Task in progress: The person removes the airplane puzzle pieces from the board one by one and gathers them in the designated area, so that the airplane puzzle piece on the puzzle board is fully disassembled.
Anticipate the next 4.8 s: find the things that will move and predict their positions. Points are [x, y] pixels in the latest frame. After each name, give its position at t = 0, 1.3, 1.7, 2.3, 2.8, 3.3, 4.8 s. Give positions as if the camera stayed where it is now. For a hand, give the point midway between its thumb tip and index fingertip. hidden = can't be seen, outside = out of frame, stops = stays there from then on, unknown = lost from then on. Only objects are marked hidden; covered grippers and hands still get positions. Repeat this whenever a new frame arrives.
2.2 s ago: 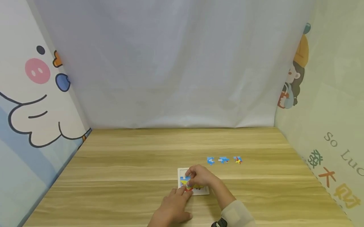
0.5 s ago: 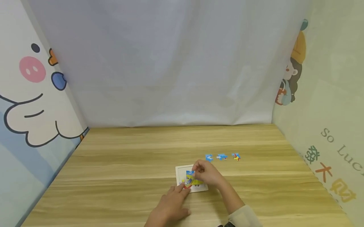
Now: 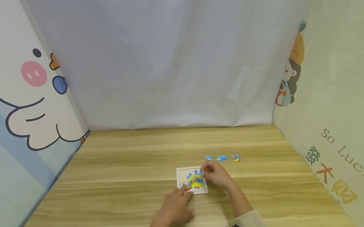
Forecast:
blue and yellow edge puzzle piece: [198, 175] [212, 171] stops
right hand: [198, 169] [211, 166] [210, 166] [210, 164] [206, 167] [197, 170] [189, 175]

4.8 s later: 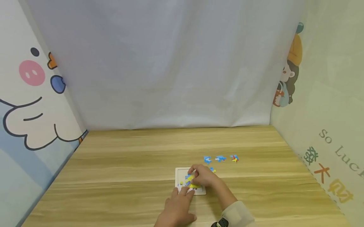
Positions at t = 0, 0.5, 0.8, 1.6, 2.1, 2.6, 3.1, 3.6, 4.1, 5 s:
yellow and blue center puzzle piece: [191, 178] [188, 177] [190, 175] [205, 174] [214, 171] [225, 170] stops
left hand: [193, 199] [192, 199] [192, 199] [193, 200] [194, 201] [200, 198] stops
right hand: [188, 175] [187, 172] [188, 170] [202, 166] [212, 164] [219, 162] [220, 161] [220, 161] [212, 163] [196, 176]

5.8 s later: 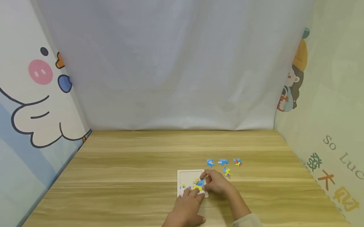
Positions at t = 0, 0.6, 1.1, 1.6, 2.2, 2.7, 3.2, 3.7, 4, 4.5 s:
blue, yellow and red edge puzzle piece: [199, 182] [199, 182] [200, 181] [211, 179] [225, 175] [236, 175] [241, 172] stops
right hand: [198, 179] [199, 176] [200, 175] [209, 173] [223, 169] [233, 169] [239, 167] [239, 167] [239, 166] [233, 168]

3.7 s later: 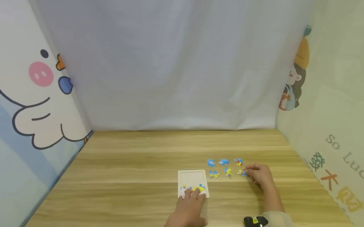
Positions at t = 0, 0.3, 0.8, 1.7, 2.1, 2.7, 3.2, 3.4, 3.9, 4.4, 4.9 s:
right hand: [240, 167] [240, 166] [234, 168] [202, 171] [195, 172] [186, 175] [184, 182] stops

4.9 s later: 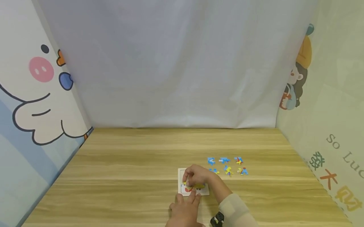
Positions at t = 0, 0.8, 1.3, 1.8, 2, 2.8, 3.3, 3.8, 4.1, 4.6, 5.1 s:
white corner puzzle piece with red and yellow marks: [185, 188] [187, 181] [190, 182] [199, 180] [202, 180] [216, 183] [216, 184] stops
left hand: [199, 204] [199, 204] [198, 204] [198, 203] [199, 203] [199, 205] [199, 204] [199, 204] [198, 204] [199, 207] [208, 205]
right hand: [184, 180] [186, 172] [189, 172] [197, 170] [200, 170] [212, 173] [212, 174] [211, 179] [213, 179] [210, 175] [202, 172]

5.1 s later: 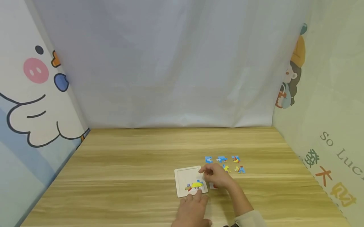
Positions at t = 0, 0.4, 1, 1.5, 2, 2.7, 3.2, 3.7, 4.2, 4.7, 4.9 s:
white edge puzzle piece with red stripe: [191, 187] [191, 187] [191, 187] [188, 187] [188, 187] [188, 187] [188, 187] [187, 183] [195, 179] [208, 181] [213, 181]
right hand: [199, 172] [192, 173] [188, 177] [188, 181] [187, 182] [185, 182] [187, 181] [184, 176] [192, 173] [205, 174] [209, 175]

